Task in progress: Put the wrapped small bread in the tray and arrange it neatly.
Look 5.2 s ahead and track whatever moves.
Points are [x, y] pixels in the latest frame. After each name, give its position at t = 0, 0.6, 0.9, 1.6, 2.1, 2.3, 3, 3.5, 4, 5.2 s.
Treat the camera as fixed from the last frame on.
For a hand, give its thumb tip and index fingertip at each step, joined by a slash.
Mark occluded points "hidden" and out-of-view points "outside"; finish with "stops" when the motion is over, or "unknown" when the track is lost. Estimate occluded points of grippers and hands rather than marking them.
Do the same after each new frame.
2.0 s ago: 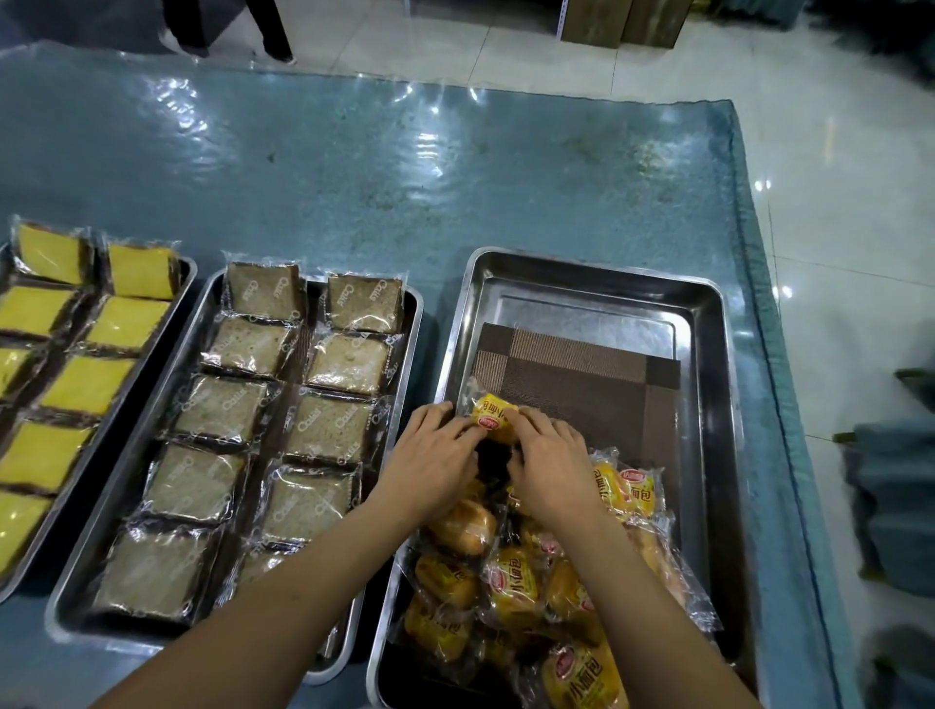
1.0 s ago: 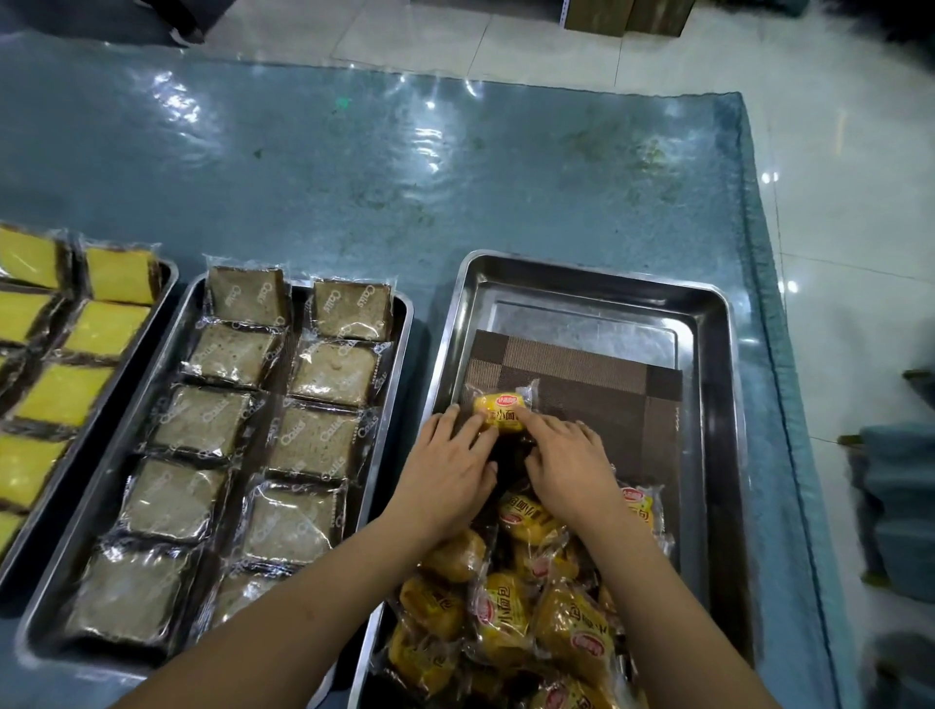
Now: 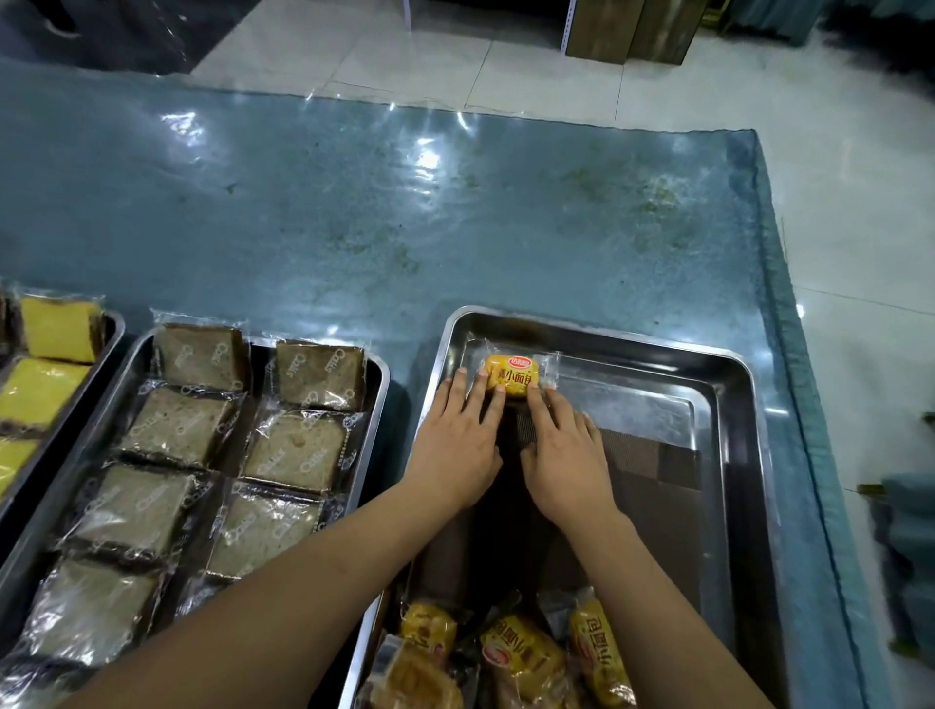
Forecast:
small bread in yellow wrapper: [511, 374] [509, 351] stops
small bread in yellow wrapper: [522, 652] [522, 652] [522, 652] [522, 652] [522, 652] [522, 652] [512, 647] [521, 633] [503, 598] [489, 525]
left hand: [502, 437]/[501, 373] [494, 415]/[497, 351] [496, 414]/[497, 352] [491, 457]/[496, 403] [463, 610]/[482, 548] [478, 672]/[503, 614] outside/[509, 668] outside/[533, 648] [504, 677]/[498, 607] [492, 616]/[490, 552]
right hand: [530, 437]/[541, 375] [525, 420]/[538, 360] [526, 419]/[537, 360] [525, 452]/[530, 395] [528, 566]/[529, 511] [540, 625]/[530, 584] [547, 691]/[531, 673] [555, 695]/[537, 659] [508, 701]/[500, 639] [525, 561]/[503, 508]

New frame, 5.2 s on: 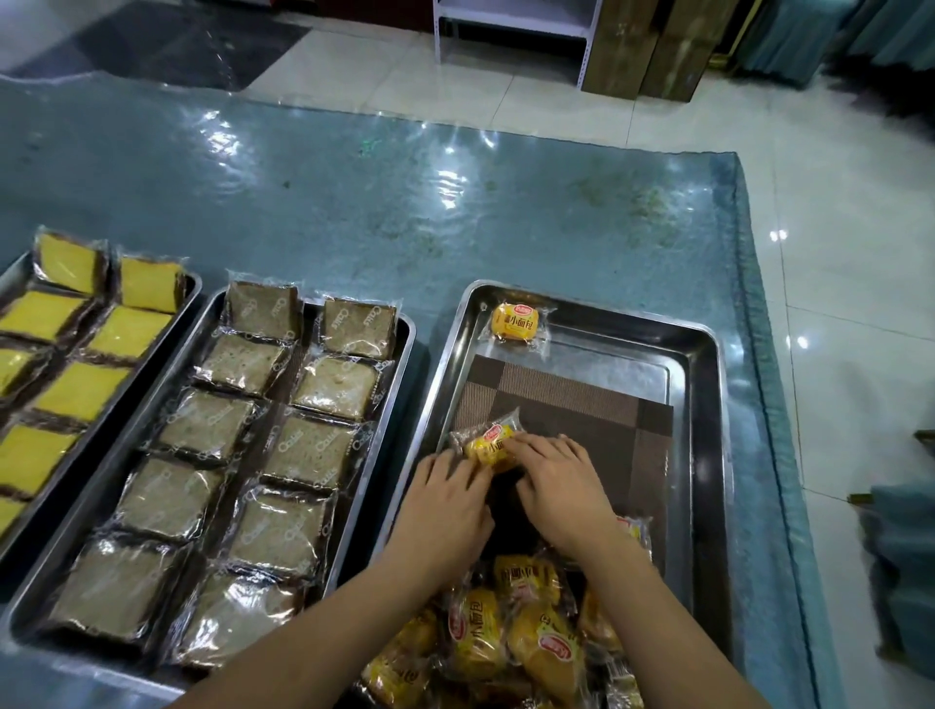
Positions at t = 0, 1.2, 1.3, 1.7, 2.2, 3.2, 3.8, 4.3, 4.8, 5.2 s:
small bread in yellow wrapper: [492, 443] [589, 388] [593, 379] [591, 354] [579, 339] stops
small bread in yellow wrapper: [435, 564] [435, 564] [435, 564] [435, 564] [435, 564] [435, 564] [435, 554] [440, 525] [452, 508] [460, 486]
left hand: [492, 500]/[492, 460] [578, 433]/[578, 389] [582, 420]/[581, 377] [580, 393]/[579, 352] [568, 379]/[567, 339] [488, 461]/[498, 434] [390, 594]/[420, 541] [421, 540]/[419, 523] [430, 507]/[441, 458] [439, 531]/[447, 490]
right hand: [521, 468]/[504, 430] [597, 436]/[606, 388] [600, 426]/[610, 377] [597, 399]/[609, 350] [584, 387]/[596, 339] [542, 446]/[540, 407] [485, 510]/[471, 474] [491, 526]/[476, 498] [499, 511]/[501, 476] [495, 509]/[486, 481]

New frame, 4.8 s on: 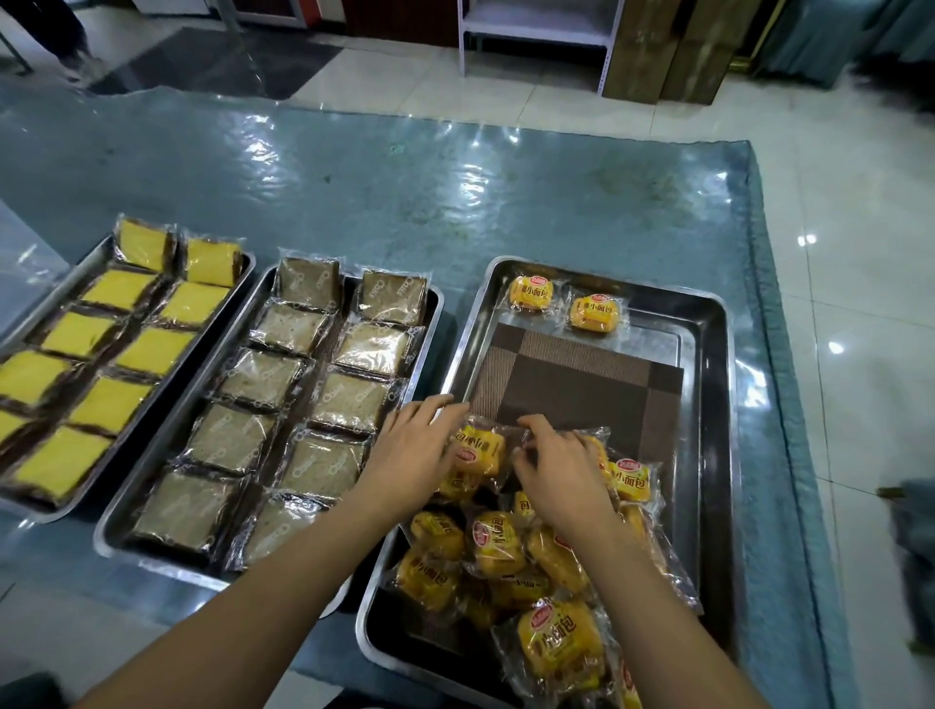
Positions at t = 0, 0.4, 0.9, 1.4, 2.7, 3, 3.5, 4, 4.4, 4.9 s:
small bread in yellow wrapper: [476, 450] [483, 433] [498, 417] [517, 406] [627, 383] [653, 376] [663, 343] [665, 328] stops
left hand: [458, 436]/[468, 396] [465, 460]/[472, 429] [495, 442]/[491, 413] [502, 427]/[502, 405] [622, 411]/[620, 379] [647, 405]/[645, 369] [656, 373]/[655, 335] [655, 362]/[658, 321] [643, 365]/[650, 321] [586, 387]/[593, 353]
right hand: [519, 442]/[521, 414] [515, 442]/[507, 421] [523, 435]/[518, 398] [536, 413]/[527, 396] [635, 405]/[645, 370] [655, 413]/[668, 380] [668, 372]/[683, 334] [673, 354]/[685, 315] [667, 366]/[675, 329] [630, 380]/[633, 346]

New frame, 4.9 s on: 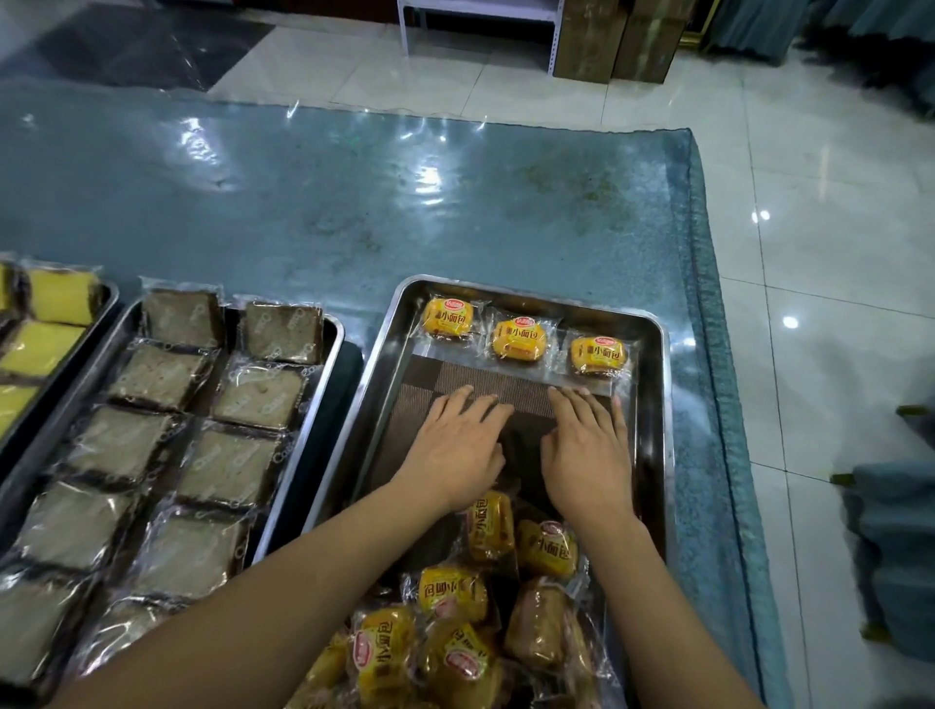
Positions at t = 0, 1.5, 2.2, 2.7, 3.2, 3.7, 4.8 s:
small bread in yellow wrapper: [489, 526] [474, 463] [451, 424] [442, 384] [438, 368] stops
small bread in yellow wrapper: [352, 541] [352, 541] [352, 541] [352, 541] [352, 541] [352, 541] [374, 519]
left hand: [500, 441]/[509, 397] [456, 525]/[449, 469] [440, 476]/[439, 427] [430, 428]/[430, 380] [427, 414]/[427, 365] [372, 487]/[382, 443] [380, 572]/[377, 523]
right hand: [552, 427]/[556, 384] [505, 496]/[490, 461] [469, 475]/[461, 423] [458, 438]/[451, 383] [454, 423]/[450, 369] [439, 464]/[422, 415] [423, 520]/[396, 480]

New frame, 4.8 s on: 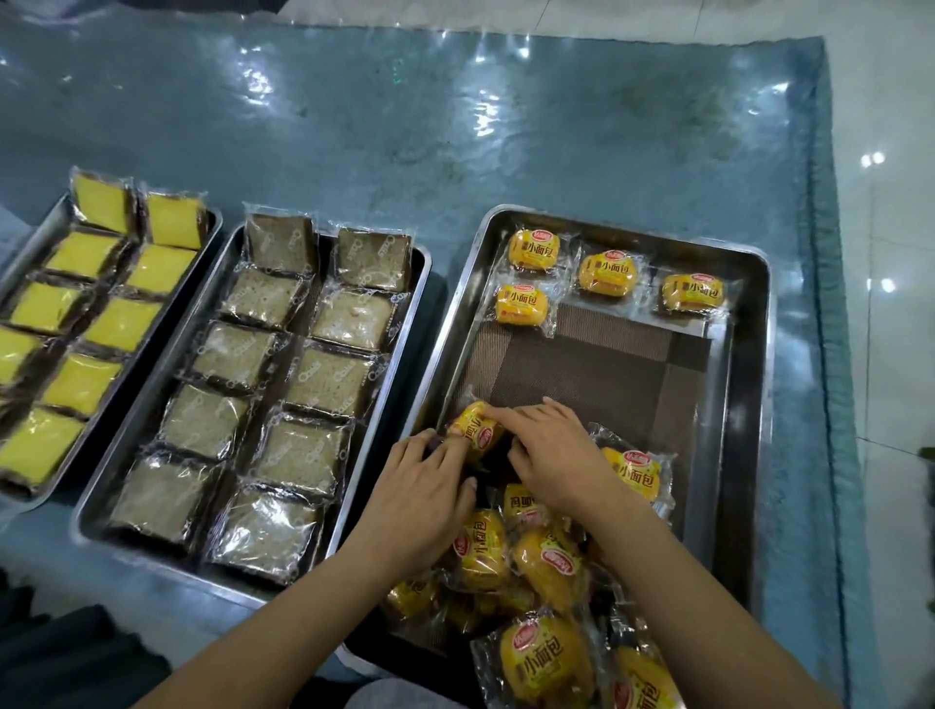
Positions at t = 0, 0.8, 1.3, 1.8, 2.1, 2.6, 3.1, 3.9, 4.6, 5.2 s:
small bread in yellow wrapper: [475, 428] [525, 399] [581, 384] [612, 362] [610, 361] [601, 353] [608, 355] [594, 317] stops
small bread in yellow wrapper: [633, 474] [633, 474] [633, 474] [633, 474] [633, 474] [633, 474] [633, 474] [633, 474] [638, 469] [625, 448]
left hand: [477, 477]/[468, 438] [512, 438]/[513, 403] [558, 427]/[574, 380] [578, 402]/[602, 353] [593, 420]/[606, 385] [599, 405]/[602, 388] [578, 397]/[597, 352] [578, 375]/[590, 320] [584, 477]/[624, 441] [583, 476]/[607, 446]
right hand: [512, 438]/[485, 401] [560, 429]/[551, 385] [598, 426]/[607, 383] [617, 417]/[632, 363] [625, 400]/[631, 357] [621, 366]/[608, 330] [618, 410]/[623, 373] [619, 369]/[622, 319] [674, 467]/[656, 441] [664, 468]/[637, 443]

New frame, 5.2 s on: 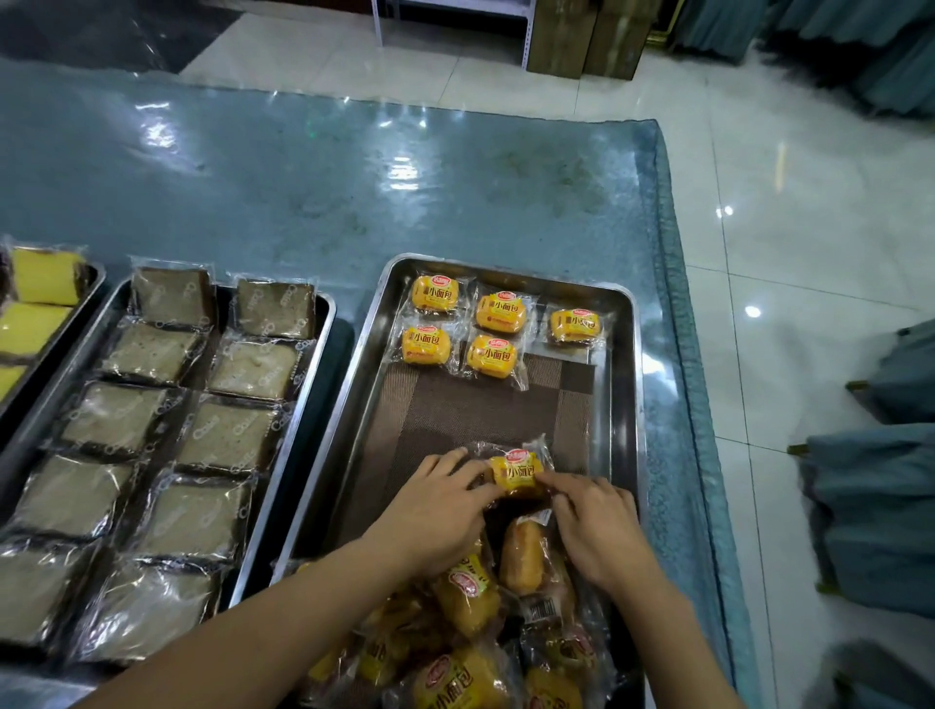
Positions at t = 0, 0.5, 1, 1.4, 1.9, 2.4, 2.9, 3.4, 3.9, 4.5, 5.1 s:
small bread in yellow wrapper: [516, 469] [501, 450] [512, 444] [518, 437] [573, 408] [567, 362] [564, 364] [558, 367] [560, 391] [553, 425] [573, 419]
left hand: [485, 502]/[507, 471] [479, 496]/[499, 465] [477, 463]/[505, 426] [483, 484]/[510, 441] [541, 459]/[561, 409] [542, 414]/[557, 362] [503, 425]/[521, 376] [447, 454]/[466, 405] [499, 456]/[517, 412] [536, 477]/[549, 443] [555, 463]/[564, 414]
right hand: [557, 485]/[535, 465] [526, 442]/[516, 416] [526, 473]/[514, 455] [538, 471]/[532, 441] [578, 461]/[588, 424] [571, 417]/[584, 375] [551, 422]/[557, 381] [561, 409]/[570, 363] [562, 418]/[574, 386] [573, 432]/[552, 405] [587, 481]/[588, 438]

